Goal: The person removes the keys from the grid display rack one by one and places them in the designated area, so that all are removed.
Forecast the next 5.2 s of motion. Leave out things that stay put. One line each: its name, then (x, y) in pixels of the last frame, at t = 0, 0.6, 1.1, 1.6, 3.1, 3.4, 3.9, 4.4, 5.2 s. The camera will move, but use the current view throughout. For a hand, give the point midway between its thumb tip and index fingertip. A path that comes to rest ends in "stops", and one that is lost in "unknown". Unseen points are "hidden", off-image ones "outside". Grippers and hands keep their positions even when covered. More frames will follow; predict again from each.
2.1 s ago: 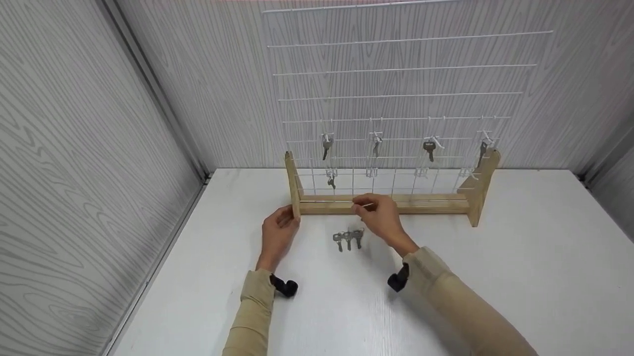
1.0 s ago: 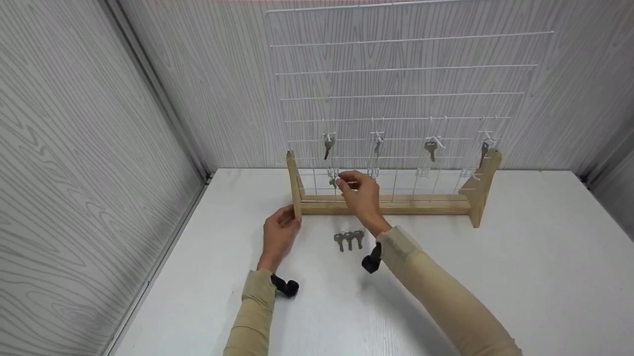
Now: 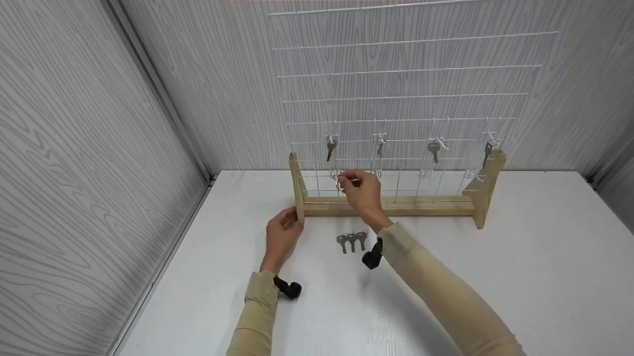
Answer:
silver key with ring: (339, 186) (339, 188) (339, 188) (337, 189) (359, 202) (364, 209) (368, 219) (372, 230) (371, 237)
right hand: (335, 173) (335, 173) (335, 176) (332, 178) (357, 189) (362, 196) (367, 206) (371, 216) (370, 223)

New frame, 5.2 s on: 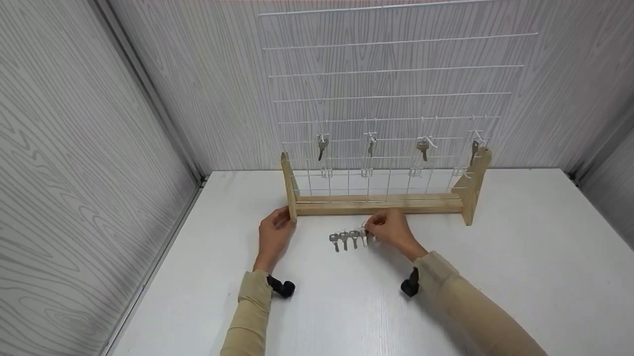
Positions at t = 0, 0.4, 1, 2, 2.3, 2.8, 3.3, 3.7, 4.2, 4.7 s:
right hand: (362, 222) (362, 224) (361, 224) (379, 214) (392, 207) (423, 186) (447, 172) (464, 162) (478, 148) (477, 140)

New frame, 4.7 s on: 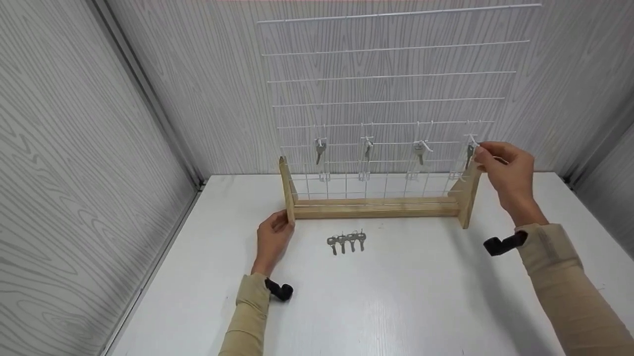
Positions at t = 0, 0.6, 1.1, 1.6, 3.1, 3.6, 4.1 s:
silver key with ring: (470, 153) (471, 154) (472, 155) (474, 157) (467, 171) (453, 177) (438, 182)
right hand: (472, 144) (470, 143) (472, 144) (473, 144) (469, 162) (454, 169) (443, 172)

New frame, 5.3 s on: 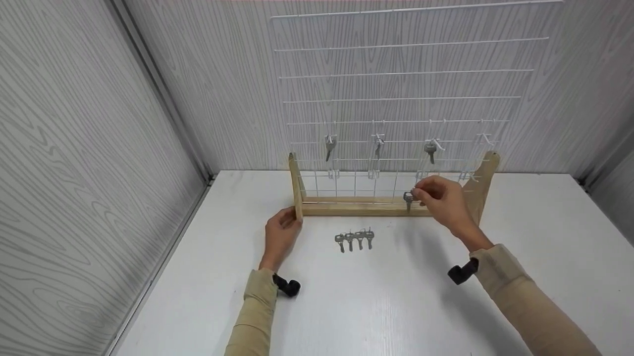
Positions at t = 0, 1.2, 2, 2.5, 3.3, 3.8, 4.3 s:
silver key with ring: (408, 200) (389, 220) (379, 234) stops
right hand: (408, 185) (390, 205) (379, 219) (379, 221) (378, 218) (387, 200) (398, 190)

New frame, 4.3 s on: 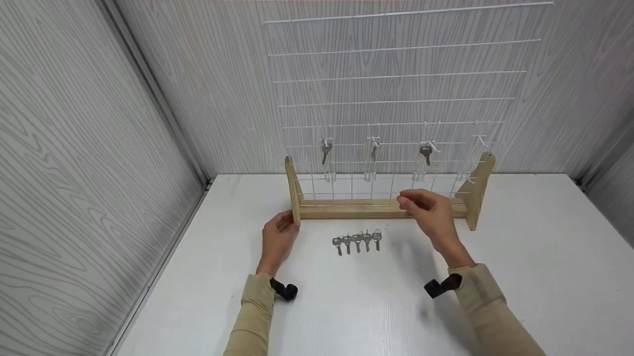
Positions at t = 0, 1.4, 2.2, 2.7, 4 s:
right hand: (395, 193) (427, 142) (425, 139) (428, 140) (433, 144)

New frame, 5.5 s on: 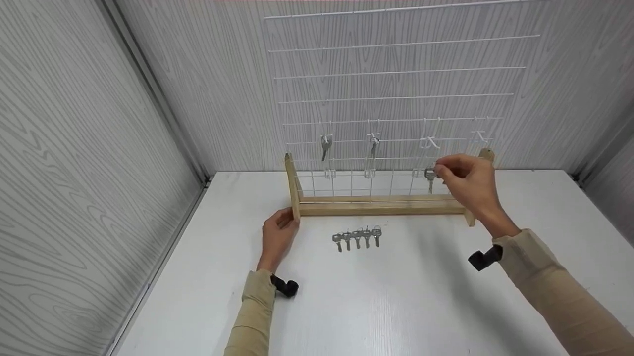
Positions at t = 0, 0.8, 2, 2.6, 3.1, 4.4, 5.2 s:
silver key with ring: (430, 177) (416, 192) (398, 217) (392, 227) (387, 231) stops
right hand: (431, 162) (415, 176) (397, 202) (392, 213) (387, 217) (384, 212) (384, 188)

